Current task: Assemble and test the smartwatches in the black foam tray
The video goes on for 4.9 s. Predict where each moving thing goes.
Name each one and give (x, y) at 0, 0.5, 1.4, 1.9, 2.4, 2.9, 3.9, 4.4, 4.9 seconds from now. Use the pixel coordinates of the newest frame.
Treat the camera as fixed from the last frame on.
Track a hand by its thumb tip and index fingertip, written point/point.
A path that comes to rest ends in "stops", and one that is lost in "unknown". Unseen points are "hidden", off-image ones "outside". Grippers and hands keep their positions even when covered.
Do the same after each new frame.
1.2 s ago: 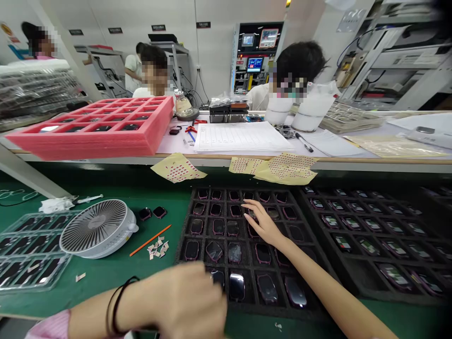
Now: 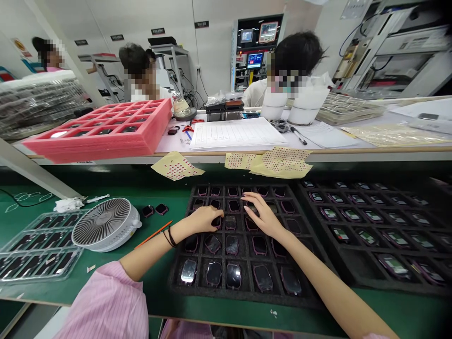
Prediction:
stack of purple smartwatch cases: (216, 222) (232, 223) (252, 220) (232, 231) (236, 225) (245, 217) (245, 210) (247, 211) (248, 214)
left hand: (215, 228)/(222, 219) (230, 228)/(238, 221) (252, 227)/(252, 209) (208, 231)/(206, 224) (166, 243)/(165, 246) (235, 213)/(230, 215) (238, 210)/(233, 211) unknown
right hand: (247, 209)/(241, 200) (253, 204)/(246, 196) (251, 203)/(247, 201) (230, 223)/(224, 219) (238, 215)/(229, 214) (248, 208)/(242, 198) (242, 209)/(240, 195) (241, 208)/(239, 194) (245, 211)/(238, 195)

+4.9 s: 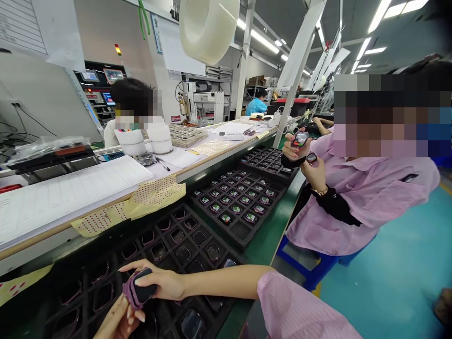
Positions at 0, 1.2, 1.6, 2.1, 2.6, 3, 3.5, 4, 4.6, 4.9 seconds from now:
stack of purple smartwatch cases: (140, 288) (147, 283) (148, 282) (147, 275) (145, 276) (149, 281) (152, 287) (149, 289) (144, 289) (147, 283)
left hand: (131, 295)/(129, 315) (123, 293)/(122, 307) (120, 294)/(121, 305) (116, 288)/(114, 303) (116, 284)/(115, 296) outside outside outside outside (128, 285)/(133, 281)
right hand: (133, 289)/(120, 271) (147, 266)/(135, 271) (148, 265)/(136, 270) (144, 256)/(134, 268) (143, 255)/(134, 269) (149, 268)/(137, 270) (150, 274)/(137, 277) (145, 276)/(134, 279) (143, 274)/(131, 269) (147, 272)/(141, 255)

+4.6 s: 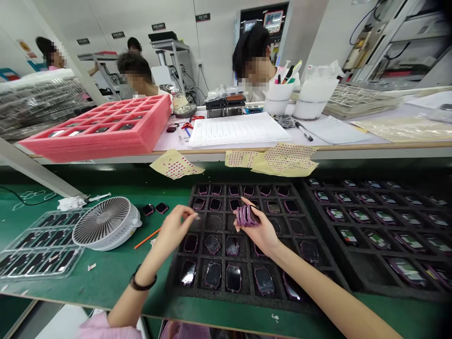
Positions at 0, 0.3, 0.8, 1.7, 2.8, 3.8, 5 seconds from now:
stack of purple smartwatch cases: (246, 217) (251, 215) (251, 216) (237, 232) (249, 217) stops
left hand: (195, 215)/(194, 217) (241, 206)/(242, 206) (243, 209)/(243, 209) (207, 235)/(212, 221) (243, 213)/(241, 210) stops
right hand: (251, 207)/(241, 197) (256, 208)/(252, 194) (254, 211)/(255, 195) (238, 223)/(235, 212) (253, 207)/(248, 200) (253, 208)/(251, 199) (256, 204)/(252, 201)

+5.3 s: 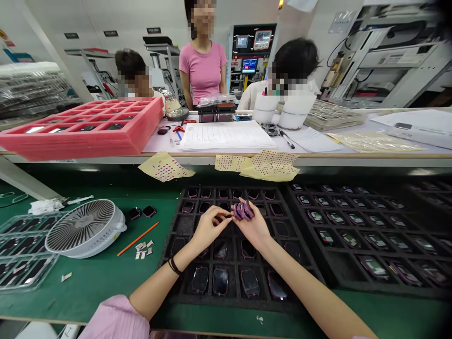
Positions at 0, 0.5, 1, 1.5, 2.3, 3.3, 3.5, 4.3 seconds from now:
stack of purple smartwatch cases: (243, 212) (233, 223) (234, 220) (242, 210) (236, 214) (243, 209) (243, 209) (235, 215)
left hand: (232, 220)/(231, 216) (233, 234)/(240, 212) (233, 231)/(239, 209) (225, 224)/(227, 220) (220, 224)/(226, 220) (223, 225)/(222, 223) (222, 222)/(224, 223) (232, 209)/(233, 210)
right hand: (247, 201)/(241, 199) (231, 212)/(229, 203) (232, 213)/(230, 201) (244, 204)/(242, 194) (240, 203)/(238, 196) (247, 202)/(243, 194) (247, 202)/(241, 192) (236, 210)/(237, 198)

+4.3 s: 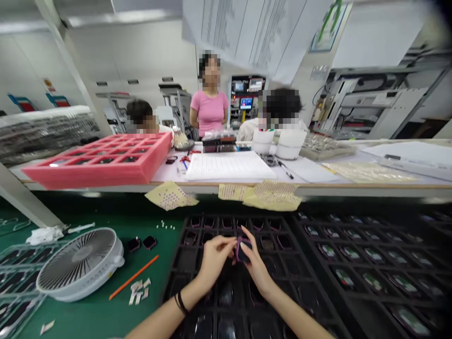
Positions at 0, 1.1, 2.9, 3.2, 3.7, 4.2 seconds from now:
stack of purple smartwatch cases: (242, 249) (241, 258) (252, 240) (252, 241) (242, 242) (233, 255)
left hand: (238, 242)/(239, 242) (187, 252)/(191, 234) (249, 247)/(247, 241) unknown
right hand: (243, 243)/(243, 229) (238, 250)/(242, 233) (254, 245)/(256, 223) (251, 241)/(254, 219) (236, 243)/(249, 219) (235, 258)/(229, 242)

